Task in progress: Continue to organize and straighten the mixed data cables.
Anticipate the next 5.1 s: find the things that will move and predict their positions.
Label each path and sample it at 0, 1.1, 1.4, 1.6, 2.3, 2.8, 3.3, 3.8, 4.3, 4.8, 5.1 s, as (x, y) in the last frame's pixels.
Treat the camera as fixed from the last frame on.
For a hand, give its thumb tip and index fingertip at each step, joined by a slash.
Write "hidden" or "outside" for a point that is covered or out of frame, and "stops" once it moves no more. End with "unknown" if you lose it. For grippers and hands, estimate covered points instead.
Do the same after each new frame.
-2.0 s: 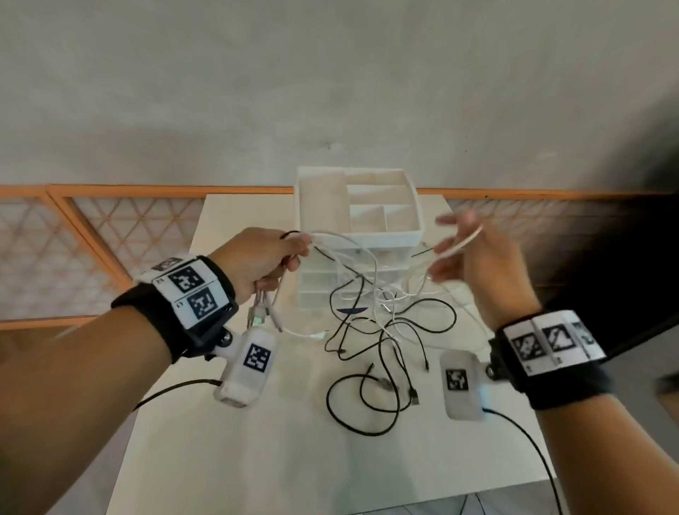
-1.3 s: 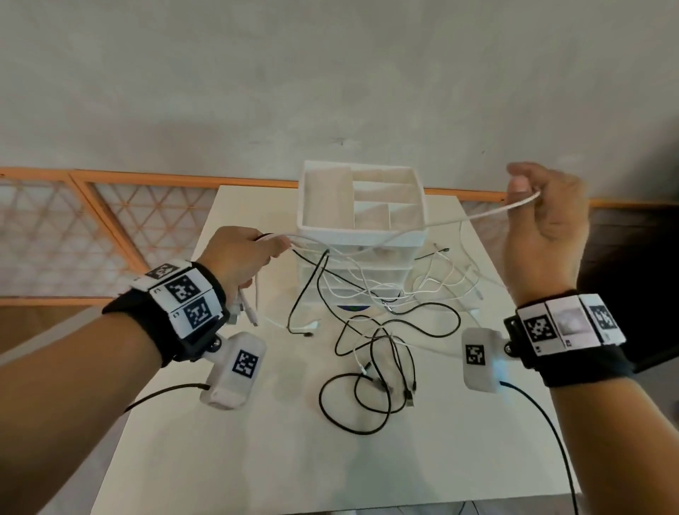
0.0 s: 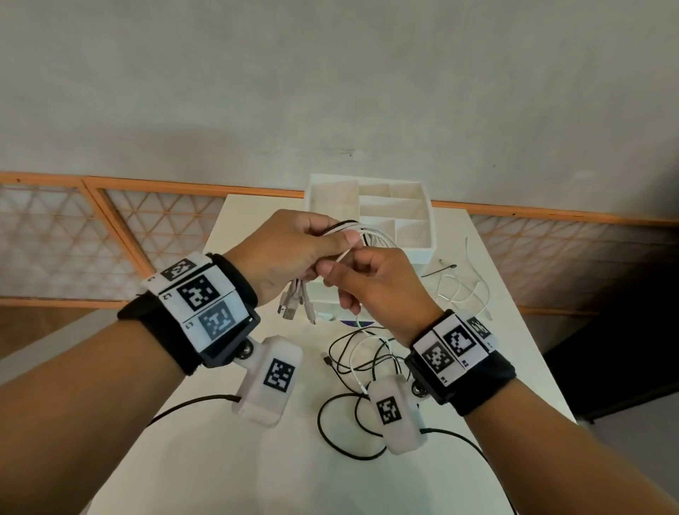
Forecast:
bundle of white and black data cables: (350, 231) (354, 255) (363, 225) (373, 256) (351, 287) (350, 282) (348, 264) (349, 253) (350, 273) (379, 274) (395, 310)
left hand: (354, 235)/(355, 246) (385, 257)/(369, 274) (326, 231)/(314, 252) (308, 291)/(268, 309) (294, 293)/(295, 306) (304, 264)/(313, 282) (336, 267)/(342, 285) (293, 234)/(292, 251) (296, 242)/(304, 257) (365, 243)/(375, 278) (315, 324)/(321, 347)
right hand: (327, 266)/(335, 282) (340, 293)/(350, 284) (448, 263)/(452, 275) (469, 217)/(480, 219) (433, 339)/(442, 310) (412, 361)/(409, 364) (363, 277)/(359, 287) (450, 286)/(443, 298) (470, 290)/(465, 257) (385, 322)/(401, 332) (462, 260)/(472, 257)

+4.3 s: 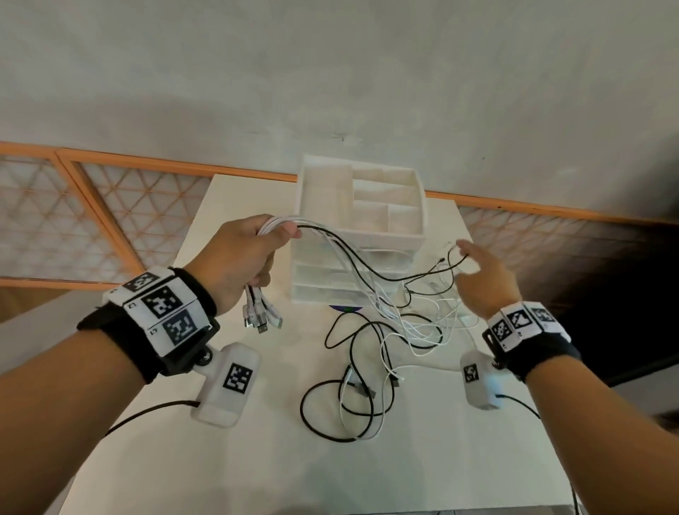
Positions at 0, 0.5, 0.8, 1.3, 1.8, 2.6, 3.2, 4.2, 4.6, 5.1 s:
bundle of white and black data cables: (345, 255) (374, 257) (386, 294) (379, 280) (358, 290) (348, 290) (329, 276) (332, 287) (338, 269) (335, 282)
thin black cable: (355, 331) (355, 331) (355, 331) (355, 331) (355, 331) (361, 327) (363, 268) (361, 323) (358, 299) (385, 234)
thick black cable: (335, 409) (335, 409) (335, 409) (335, 409) (335, 409) (335, 409) (318, 355) (334, 373) stops
left hand: (291, 222)/(299, 238) (365, 222)/(373, 259) (308, 305)/(313, 328) (300, 298)/(301, 308) (301, 271)/(306, 286) (296, 279)/(293, 291) (303, 274)/(307, 284) (327, 285)/(333, 290) (336, 264)/(334, 272) (279, 269)/(269, 269)
right hand: (459, 276)/(455, 244) (376, 305)/(392, 316) (453, 247)/(462, 245) (438, 283)/(463, 236) (394, 368)/(391, 348) (364, 331)/(369, 343) (398, 272)/(374, 255) (349, 289)/(343, 290) (350, 297)/(361, 305) (486, 188)/(467, 212)

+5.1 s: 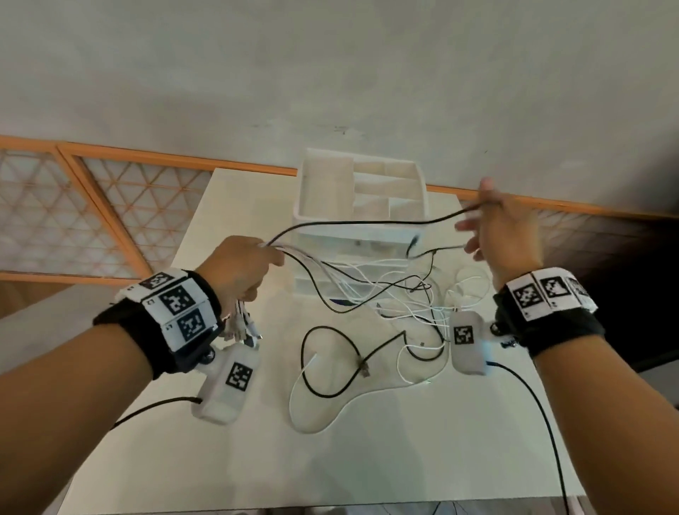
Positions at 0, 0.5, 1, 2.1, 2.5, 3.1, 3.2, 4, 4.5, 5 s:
bundle of white and black data cables: (334, 274) (344, 256) (356, 276) (345, 268) (356, 268) (361, 261) (358, 245) (348, 302) (351, 299) (374, 272)
thin black cable: (382, 222) (391, 244) hidden hidden hidden hidden hidden hidden hidden hidden
thick black cable: (334, 363) (334, 363) (334, 363) (366, 363) (378, 263) (409, 247) (410, 255) (406, 232) (422, 259) hidden
left hand: (278, 261)/(268, 261) (294, 202)/(304, 240) (351, 261)/(353, 279) (317, 269)/(297, 284) (347, 262)/(342, 282) (307, 235)/(300, 262) (311, 221)/(296, 245) (272, 291)/(259, 310) (281, 294)/(273, 311) (369, 260)/(360, 277)
right hand: (487, 179)/(468, 204) (454, 239)/(460, 225) (337, 303)/(343, 281) (401, 321)/(372, 310) (401, 241)/(393, 235) (478, 230)/(472, 243) (470, 247)/(462, 280) (480, 155)/(482, 157) (446, 217)/(463, 200) (353, 310)/(359, 303)

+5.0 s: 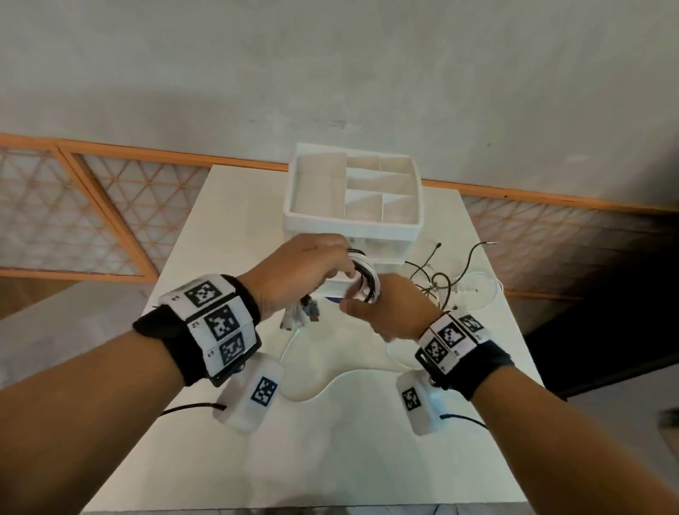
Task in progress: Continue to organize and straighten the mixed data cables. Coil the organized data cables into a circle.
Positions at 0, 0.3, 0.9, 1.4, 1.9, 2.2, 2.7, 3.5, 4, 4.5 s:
bundle of white and black data cables: (363, 271) (362, 279) (349, 282) (343, 290) (347, 282) (352, 268) (346, 279) (352, 281) (340, 285) (325, 317)
flat white cable: (339, 375) (339, 375) (336, 387) (319, 345) (350, 230) (371, 259) (428, 242) hidden hidden hidden
left hand: (355, 258)/(346, 276) (302, 297)/(295, 318) (303, 282)/(271, 299) (298, 294)/(295, 310) (316, 275)/(309, 297) (311, 237)/(296, 258) (273, 245)/(270, 255) (287, 232)/(283, 261) (329, 252)/(315, 291) (296, 303)/(302, 314)
right hand: (343, 309)/(349, 302) (418, 261)/(415, 247) (350, 395)/(343, 391) (349, 347)/(341, 348) (391, 216)/(393, 215) (428, 269)/(430, 273) (533, 166)/(510, 170) (442, 294)/(436, 284) (328, 315)/(337, 314) (332, 348)/(338, 268)

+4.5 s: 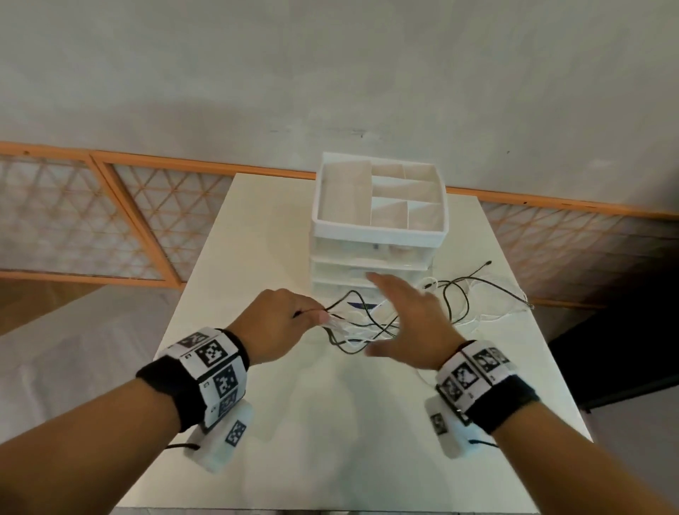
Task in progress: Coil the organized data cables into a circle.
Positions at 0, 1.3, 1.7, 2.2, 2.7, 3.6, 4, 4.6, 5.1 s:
bundle of white and black data cables: (355, 322) (359, 289) (366, 286) (367, 293) (361, 293) (365, 297) (372, 292) (391, 252) (402, 249)
left hand: (327, 308)/(332, 319) (346, 249)/(363, 276) (359, 232)/(364, 284) (378, 257)/(357, 291) (355, 259)/(344, 279) (369, 260)/(365, 294) (376, 263)/(357, 302) (336, 240)/(326, 270) (323, 237)/(317, 258)
right hand: (360, 353)/(365, 274) (360, 305)/(355, 276) (352, 290)/(342, 270) (360, 286)/(341, 289) (357, 305)/(361, 294) (342, 299)/(339, 304) (375, 285)/(379, 288) (469, 231)/(467, 239) (516, 204)/(512, 207)

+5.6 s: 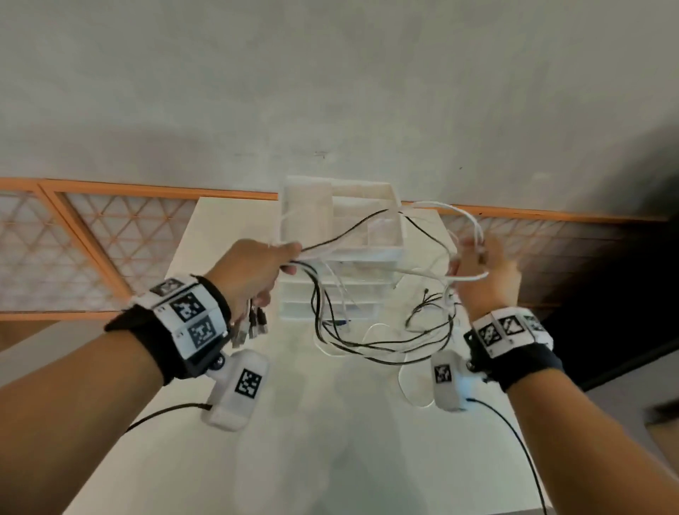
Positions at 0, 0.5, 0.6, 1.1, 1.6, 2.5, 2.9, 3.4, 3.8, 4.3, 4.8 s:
bundle of white and black data cables: (355, 281) (340, 282) (338, 284) (321, 275) (333, 268) (333, 293) (326, 284) (328, 278) (327, 279) (326, 274) (332, 277)
left hand: (298, 244)/(293, 271) (281, 243)/(278, 265) (287, 241)/(286, 265) (306, 234)/(309, 282) (280, 252)/(275, 289) (325, 275)/(318, 304) (305, 259)/(302, 288) (300, 233)/(298, 262) (272, 228)/(271, 257) (315, 235)/(321, 269) (271, 284)/(281, 317)
right hand: (471, 239)/(460, 246) (423, 355)/(418, 317) (404, 368)/(400, 311) (306, 299)/(315, 272) (382, 277)/(395, 268) (346, 291)/(340, 279) (353, 308)/(348, 298) (347, 319)/(363, 336) (376, 352)/(395, 345) (316, 290)/(320, 264) (380, 264)/(379, 268)

